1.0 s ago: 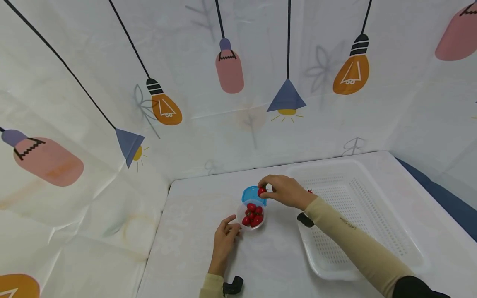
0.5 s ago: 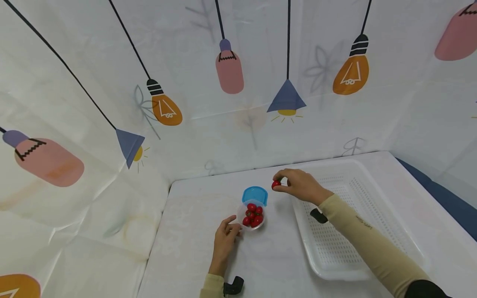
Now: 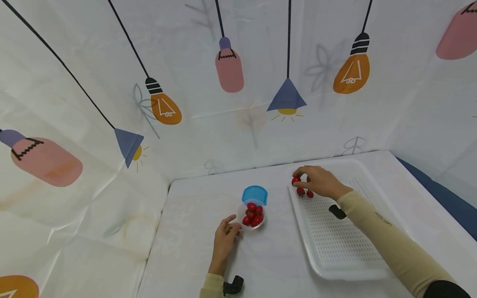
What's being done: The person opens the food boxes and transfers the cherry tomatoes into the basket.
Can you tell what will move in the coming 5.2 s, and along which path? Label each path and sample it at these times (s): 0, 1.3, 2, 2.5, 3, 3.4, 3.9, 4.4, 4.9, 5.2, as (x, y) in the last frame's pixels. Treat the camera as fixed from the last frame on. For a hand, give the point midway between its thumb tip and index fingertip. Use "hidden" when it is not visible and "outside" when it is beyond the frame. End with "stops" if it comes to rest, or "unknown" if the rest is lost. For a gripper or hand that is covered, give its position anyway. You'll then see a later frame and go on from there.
red cherry tomato: (296, 180) (315, 191) stops
right hand: (296, 183) (317, 195) (317, 191) (301, 181) (275, 192) (261, 212) (257, 220) (255, 225) stops

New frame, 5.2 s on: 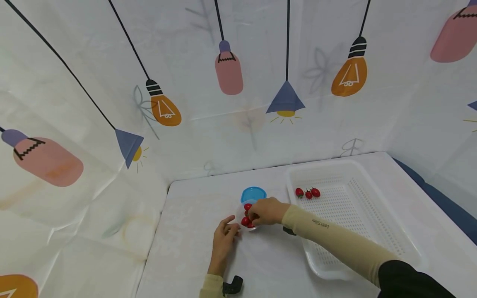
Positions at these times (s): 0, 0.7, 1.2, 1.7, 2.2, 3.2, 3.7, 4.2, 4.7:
red cherry tomato: hidden (255, 211) (258, 200) (267, 188) (285, 180) (317, 180) (321, 184) (321, 190) (323, 190)
right hand: (253, 227) (253, 216) (258, 205) (268, 192) (287, 182) (319, 184) (324, 188) (324, 194) (324, 194)

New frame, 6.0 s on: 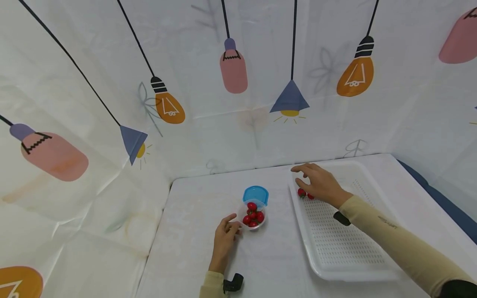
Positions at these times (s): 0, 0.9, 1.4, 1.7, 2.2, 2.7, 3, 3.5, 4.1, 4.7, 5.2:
right hand: (297, 177) (269, 171) (256, 180) (252, 194) (252, 208) (252, 213) (253, 214) (254, 215) (252, 217) (252, 213) (253, 209)

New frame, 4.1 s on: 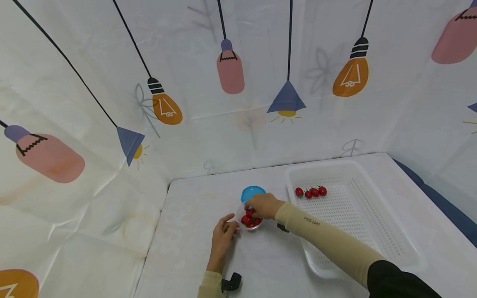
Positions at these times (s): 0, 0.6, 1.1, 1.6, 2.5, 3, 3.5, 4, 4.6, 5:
red cherry tomato: (250, 212) (249, 209) (250, 203) (253, 196) (265, 185) (279, 179) (300, 172) (315, 171) (322, 176) (325, 182)
right hand: (249, 217) (249, 213) (250, 208) (253, 199) (265, 189) (280, 183) (302, 174) (318, 173) (325, 179) (330, 184)

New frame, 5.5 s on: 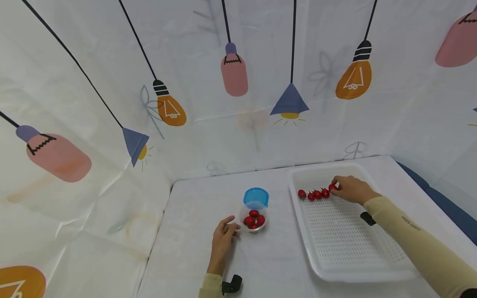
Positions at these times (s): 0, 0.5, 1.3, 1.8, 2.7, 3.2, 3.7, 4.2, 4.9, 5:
right hand: (336, 192) (335, 195) (336, 193) (329, 184) (304, 180) (288, 183) (276, 188) (265, 192) (258, 211) (258, 212)

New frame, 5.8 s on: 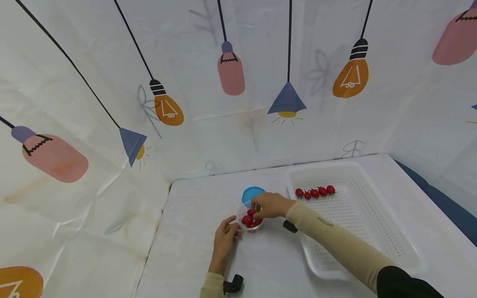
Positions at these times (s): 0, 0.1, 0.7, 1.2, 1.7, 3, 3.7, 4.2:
red cherry tomato: hidden hidden hidden hidden (253, 220) (252, 212) (258, 196) (265, 187)
right hand: (254, 217) (254, 219) (255, 225) (256, 227) (255, 227) (254, 214) (258, 200) (266, 190)

